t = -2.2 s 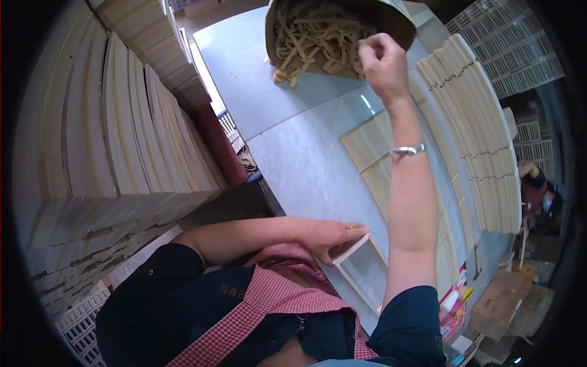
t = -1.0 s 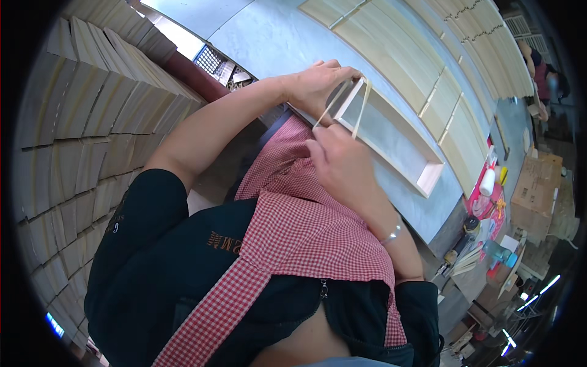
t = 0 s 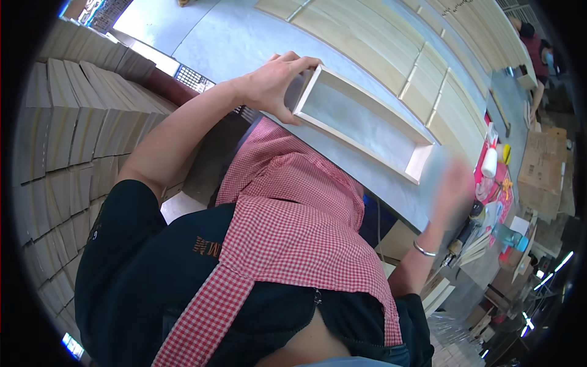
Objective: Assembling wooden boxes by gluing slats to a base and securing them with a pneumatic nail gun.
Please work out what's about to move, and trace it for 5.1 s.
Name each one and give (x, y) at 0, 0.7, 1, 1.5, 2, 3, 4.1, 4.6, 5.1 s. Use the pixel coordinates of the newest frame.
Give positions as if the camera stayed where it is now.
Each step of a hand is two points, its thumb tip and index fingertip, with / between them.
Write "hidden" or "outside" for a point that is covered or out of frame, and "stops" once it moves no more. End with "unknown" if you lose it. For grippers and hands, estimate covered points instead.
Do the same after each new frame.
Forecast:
rectangular wooden box frame: (363, 124) (373, 124) (374, 123) (365, 126) (367, 136) (362, 125) (368, 115) stops
tan rubber band: (351, 146) (313, 95) (311, 104) (294, 111) hidden hidden hidden hidden hidden
white glue bottle with red nozzle: (490, 161) (490, 161) (490, 161) (490, 161) (490, 161) (500, 160) (374, 117) (383, 93) (411, 121)
left hand: (298, 120)/(318, 64) (305, 87)/(309, 77) (305, 101)/(308, 100) (291, 113)/(292, 101) (285, 115)/(287, 102) (350, 156)/(362, 143) (336, 167)/(346, 158) (334, 165)/(341, 157) (333, 163)/(339, 156)
right hand: (448, 167)/(454, 160) (311, 86)/(338, 66) (314, 88)/(340, 67) (301, 81)/(326, 73) (341, 86)/(374, 55) (500, 167)/(501, 171) (371, 126)/(402, 105) (376, 101)/(409, 84) (404, 126)/(435, 114)

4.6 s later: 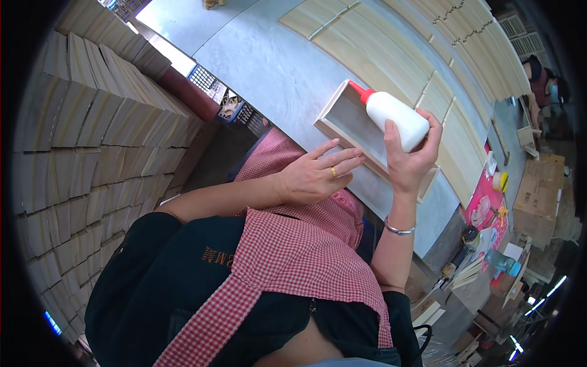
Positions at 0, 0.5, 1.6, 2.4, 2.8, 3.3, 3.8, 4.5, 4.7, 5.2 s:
white glue bottle with red nozzle: (393, 117) (417, 146) (453, 211) (386, 190) (374, 174) (410, 218) (432, 246) (496, 193) (486, 188) hidden
right hand: (386, 124)/(418, 111) (410, 150)/(440, 141) (448, 214)/(469, 214) (378, 198)/(413, 185) (366, 180)/(402, 167) (404, 223)/(433, 217) (424, 249)/(447, 249) (486, 189)/(493, 199) (477, 187)/(481, 190) (367, 294)/(361, 304)

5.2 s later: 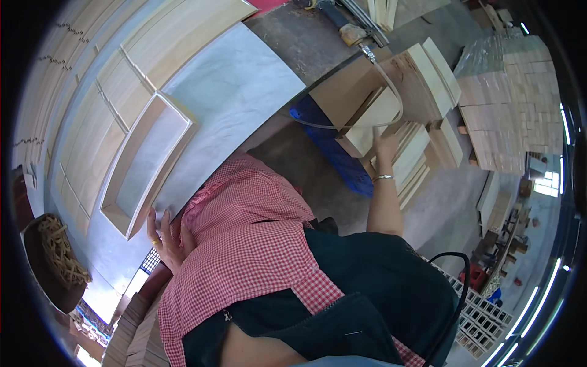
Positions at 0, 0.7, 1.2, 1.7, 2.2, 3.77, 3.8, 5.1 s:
rectangular wooden box frame: (147, 163) (147, 163) (147, 163) (147, 163) (162, 181) (164, 184) (164, 184) (170, 153)
thin wooden base panel: (378, 117) (374, 112) (455, 82) (133, 156) (139, 171) (146, 162) (146, 162) (150, 152)
yellow pneumatic nail gun: (341, 17) (341, 17) (341, 17) (341, 17) (341, 17) (341, 17) (341, 17) (253, 77)
left hand: (183, 224)/(166, 210) (188, 228)/(171, 215) (184, 229)/(171, 222) (145, 235)/(134, 234) (137, 229)/(132, 229) (137, 240)/(129, 241) (136, 240)/(126, 241) (187, 125)/(163, 110)
right hand: (372, 131)/(385, 139) (353, 121)/(377, 133) (412, 105)/(425, 97) (180, 122)/(124, 118) (184, 122)/(137, 120) (254, 65)/(249, 49) (272, 43)/(270, 22) (257, 107)/(274, 94)

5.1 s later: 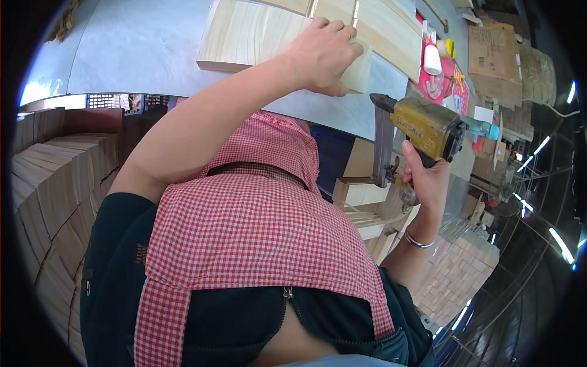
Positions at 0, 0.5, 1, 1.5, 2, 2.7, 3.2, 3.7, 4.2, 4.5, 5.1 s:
rectangular wooden box frame: (275, 61) (276, 63) (281, 77) (303, 85) (301, 76) (304, 67) (306, 62) (298, 64) (181, 62) (193, 61) (214, 68)
thin wooden base panel: (275, 40) (276, 43) (285, 46) (305, 56) (305, 56) (319, 53) (319, 50) (306, 51) (187, 49) (203, 43) (225, 49)
yellow pneumatic nail gun: (417, 130) (412, 122) (413, 128) (393, 119) (389, 118) (341, 113) (349, 115) (343, 110) (354, 99) (391, 110) (338, 119)
left hand: (340, 79)/(345, 52) (340, 82)/(344, 53) (221, 60)/(229, 37) (258, 69)/(266, 42) (250, 81)/(259, 46) (249, 90)/(257, 43) (251, 90)/(259, 42) (247, 94)/(251, 45) (221, 139)/(209, 109) (136, 45)/(123, 33) (131, 16)/(130, 15)
right hand: (407, 144)/(412, 146) (399, 135)/(403, 138) (397, 142)/(405, 138) (378, 137)/(384, 136) (366, 141)/(379, 128) (315, 149)/(335, 116) (320, 151)/(341, 118) (322, 152)/(342, 122) (342, 127)/(361, 101) (373, 137)/(393, 118) (323, 151)/(337, 122)

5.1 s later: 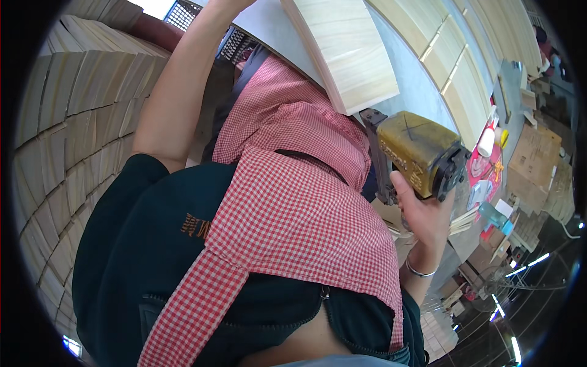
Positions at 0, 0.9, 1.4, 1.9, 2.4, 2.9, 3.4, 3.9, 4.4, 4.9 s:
rectangular wooden box frame: (326, 55) (322, 53) (358, 63) (359, 67) (359, 65) (382, 84) (387, 89) (374, 77) (378, 73) (382, 73)
thin wooden base panel: (344, 44) (340, 45) (372, 50) (361, 53) (362, 53) (388, 73) (393, 80) (385, 70) (386, 64) (391, 65)
yellow pneumatic nail gun: (415, 156) (434, 137) (460, 174) (466, 159) (464, 157) (456, 165) (453, 161) (448, 159) (410, 135) (419, 131)
left hand: outside outside (363, 62)/(392, 31) (395, 88)/(405, 45) (393, 92)/(408, 45) (360, 77)/(390, 39) (361, 86)/(395, 40) (337, 99)/(342, 11) (328, 84)/(348, 13) (328, 84)/(342, 10)
right hand: (394, 176)/(411, 158) (415, 164)/(431, 145) (439, 184)/(450, 177) (453, 168)/(454, 170) (450, 168)/(449, 171) (440, 176)/(446, 177) (432, 170)/(440, 170) (420, 174)/(438, 164) (373, 162)/(397, 140) (379, 153)/(401, 142)

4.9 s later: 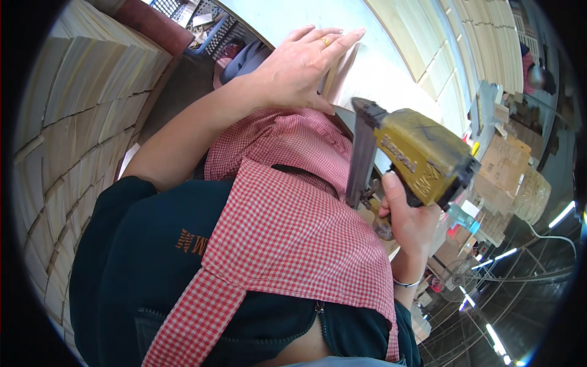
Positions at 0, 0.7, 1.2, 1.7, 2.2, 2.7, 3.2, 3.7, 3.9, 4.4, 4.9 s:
rectangular wooden box frame: (381, 94) (377, 91) (380, 99) (350, 91) (361, 75) (349, 64) (348, 52) hidden hidden hidden hidden
thin wooden base panel: (390, 87) (386, 75) (390, 96) (342, 102) (360, 77) (348, 67) (347, 57) hidden hidden hidden hidden
yellow pneumatic nail gun: (415, 158) (420, 123) (462, 160) (427, 194) (425, 199) (425, 199) (425, 199) hidden hidden hidden hidden
left hand: (328, 99)/(361, 32) (327, 106)/(351, 38) (326, 109)/(352, 40) (290, 17)/(281, 25) (296, 13)/(291, 19) outside (323, 97)/(307, 64) unknown
right hand: (383, 176)/(398, 164) (392, 148)/(414, 125) (440, 172)/(455, 163) (417, 203)/(428, 203) (431, 133)/(428, 122) (397, 107)/(392, 107) (390, 103)/(386, 106) (392, 134)/(391, 105) (347, 99)/(338, 80) (312, 110)/(302, 95) (326, 104)/(319, 93)

